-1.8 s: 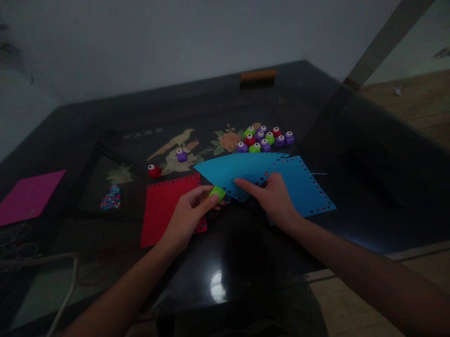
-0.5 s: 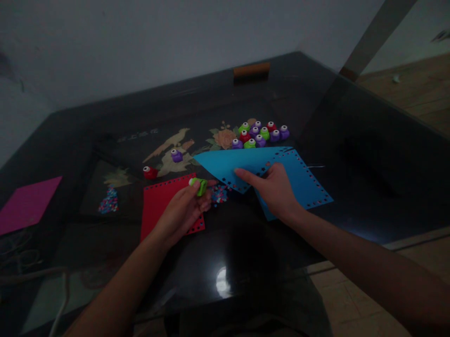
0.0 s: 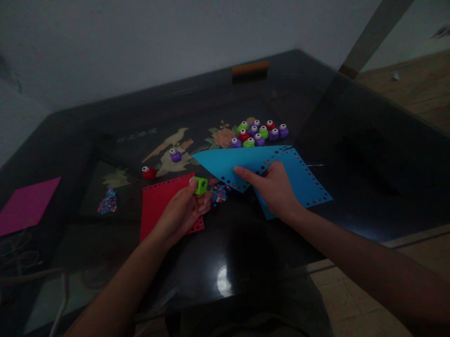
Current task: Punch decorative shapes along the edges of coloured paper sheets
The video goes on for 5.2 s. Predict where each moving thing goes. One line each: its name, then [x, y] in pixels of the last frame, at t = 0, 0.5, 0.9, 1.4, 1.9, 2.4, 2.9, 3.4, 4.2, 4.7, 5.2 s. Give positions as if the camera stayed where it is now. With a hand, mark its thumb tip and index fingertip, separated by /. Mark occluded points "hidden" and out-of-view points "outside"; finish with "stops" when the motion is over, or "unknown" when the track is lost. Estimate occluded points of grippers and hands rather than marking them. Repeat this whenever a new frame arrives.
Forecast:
green craft punch: [200, 185] [208, 191] [209, 191] [210, 190] [207, 190] [205, 190] [196, 183] [203, 183] [202, 184] [214, 166] [227, 143]
blue paper sheet with punched edges: [240, 164] [241, 161] [241, 158] [241, 159] [241, 160] [241, 159] [242, 157] [248, 150] [257, 151] [372, 127] [333, 155]
left hand: [199, 177]/[214, 187] [215, 196]/[210, 188] [215, 197]/[213, 182] [214, 194]/[211, 185] [205, 182]/[210, 190] [203, 182]/[206, 188] [195, 178]/[197, 180] [207, 189]/[203, 180] [207, 186]/[209, 176] [218, 171]/[224, 157] [230, 148]/[232, 139]
right hand: [235, 170]/[261, 181] [235, 168]/[262, 181] [235, 168]/[259, 179] [235, 167]/[260, 179] [236, 168]/[260, 180] [236, 168]/[262, 179] [237, 167]/[260, 179] [242, 163]/[253, 175] [251, 156]/[254, 163] [367, 160]/[352, 154] [347, 168]/[339, 158]

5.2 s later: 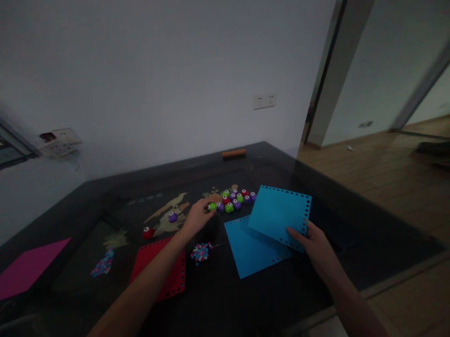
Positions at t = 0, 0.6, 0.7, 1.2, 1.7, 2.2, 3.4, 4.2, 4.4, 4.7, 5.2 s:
blue paper sheet with punched edges: [280, 216] [280, 214] [280, 214] [280, 214] [271, 216] [246, 224] [256, 237] stops
left hand: [214, 210]/[217, 203] [213, 213]/[217, 207] [212, 209]/[215, 204] [216, 204]/[219, 198] [216, 211]/[220, 209] [227, 231]/[223, 241] [236, 258]/[230, 231] stops
right hand: [287, 226]/[287, 218] [287, 226]/[286, 220] [287, 225]/[286, 220] [288, 225]/[287, 220] [281, 229]/[278, 222] [263, 219]/[263, 217] [269, 225]/[269, 217] [271, 220]/[271, 212] [273, 222]/[273, 216] [272, 225]/[271, 221] [273, 224]/[271, 221]

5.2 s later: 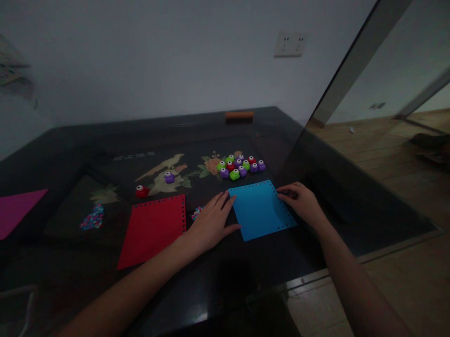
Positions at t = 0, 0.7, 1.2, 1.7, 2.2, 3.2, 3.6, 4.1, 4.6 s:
red paper sheet with punched edges: [154, 229] [154, 229] [154, 229] [154, 229] [156, 226] [146, 216] [155, 201] [157, 204] [150, 193]
left hand: [240, 226]/[236, 196] [146, 201]/[154, 197] [160, 219]/[159, 199] [160, 219]/[159, 199] [159, 218]/[157, 199] [135, 198]/[143, 195] [150, 215]/[161, 201] [157, 225]/[167, 209] [150, 214]/[156, 202]
right hand: [279, 195]/[277, 191] [286, 186]/[285, 185] [198, 203]/[193, 197] [177, 210]/[176, 193] [177, 209]/[172, 194] [169, 188]/[167, 188] [174, 171]/[175, 171] [172, 173]/[174, 173] [179, 154]/[179, 170]

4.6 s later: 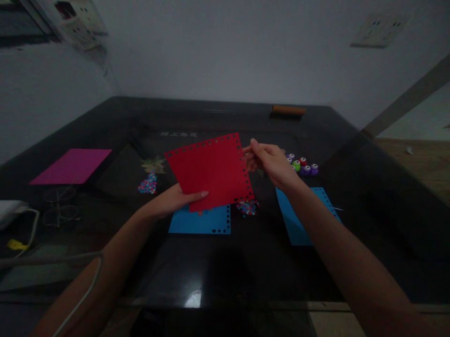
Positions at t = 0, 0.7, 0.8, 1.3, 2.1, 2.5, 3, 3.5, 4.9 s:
red paper sheet with punched edges: [210, 172] [178, 147] [176, 145] [159, 138] [154, 137] [154, 140] [187, 153] [209, 169] [211, 178]
red craft punch: hidden hidden hidden hidden [193, 169] [197, 163] [236, 174] [258, 201] [256, 201]
left hand: [207, 193]/[209, 182] [190, 169]/[191, 169] [189, 169]/[190, 169] [180, 161]/[182, 158] [177, 160]/[178, 155] [178, 160]/[176, 154] [204, 174]/[204, 170] [223, 191]/[224, 199] [225, 202]/[223, 212]
right hand: [250, 139]/[241, 156] [227, 155]/[226, 168] [223, 155]/[223, 168] [205, 161]/[205, 165] [188, 173]/[193, 168] [192, 170]/[195, 165] [227, 184]/[229, 169] [256, 202]/[251, 191] [254, 205]/[253, 195]

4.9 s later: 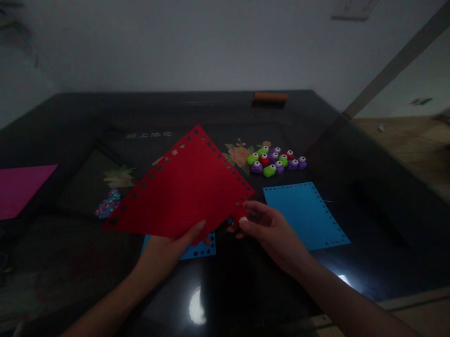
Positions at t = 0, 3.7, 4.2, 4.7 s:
red paper sheet with punched edges: [185, 191] hidden hidden [188, 205]

